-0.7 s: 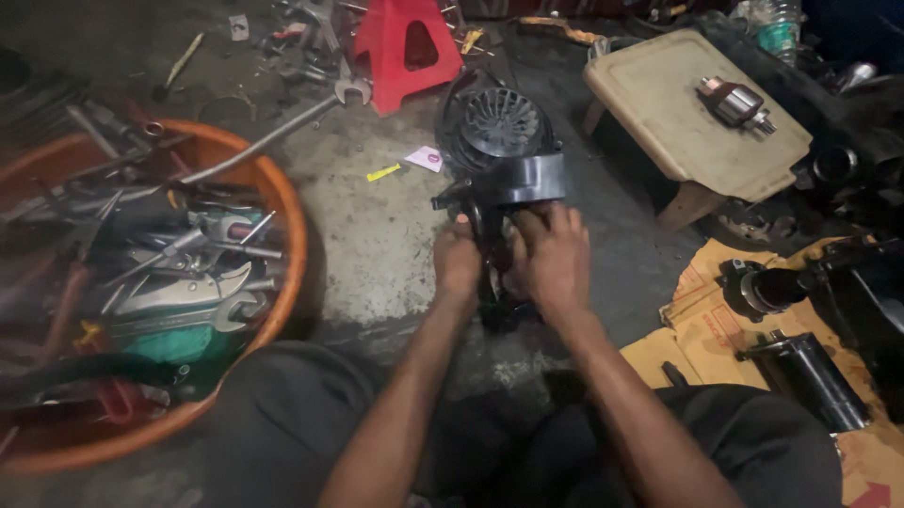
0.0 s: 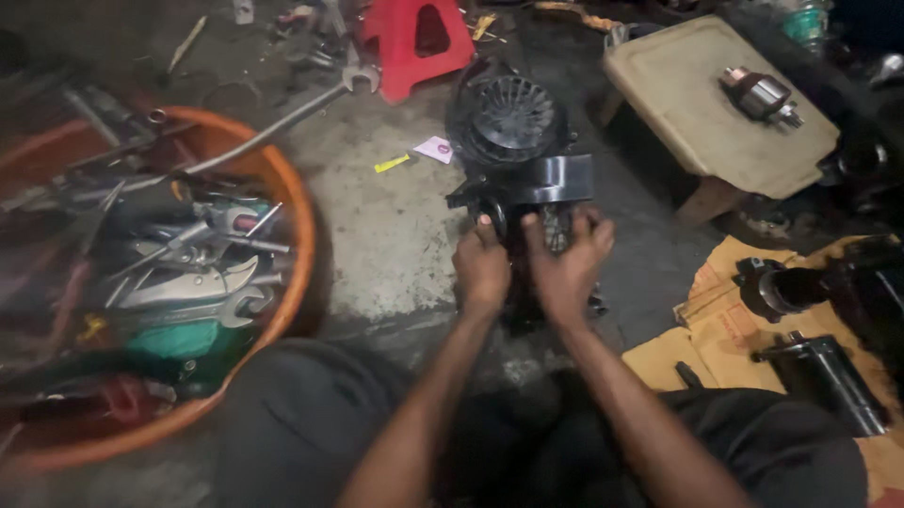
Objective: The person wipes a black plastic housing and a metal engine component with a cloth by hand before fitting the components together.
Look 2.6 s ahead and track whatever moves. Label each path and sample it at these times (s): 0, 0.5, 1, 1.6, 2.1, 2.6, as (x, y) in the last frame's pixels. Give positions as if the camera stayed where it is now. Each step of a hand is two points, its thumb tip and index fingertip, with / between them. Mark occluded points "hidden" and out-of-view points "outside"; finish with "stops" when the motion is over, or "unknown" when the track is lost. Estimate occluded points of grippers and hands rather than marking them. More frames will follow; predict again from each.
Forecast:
black plastic housing: (517, 212) (513, 211) (504, 212) (499, 205) (492, 195) (493, 194)
dirty grey cloth: (557, 234) (543, 219) (542, 256) (539, 256) (550, 238) (553, 245)
left hand: (483, 214)/(499, 243) (478, 216)/(489, 238) (467, 214)/(477, 232) (460, 210)/(478, 228) (445, 207)/(470, 205) (455, 210)/(479, 205)
right hand: (531, 224)/(571, 212) (536, 232)/(542, 214) (541, 246)/(529, 233) (529, 246)/(532, 219) (501, 268)/(492, 235) (502, 285)/(494, 255)

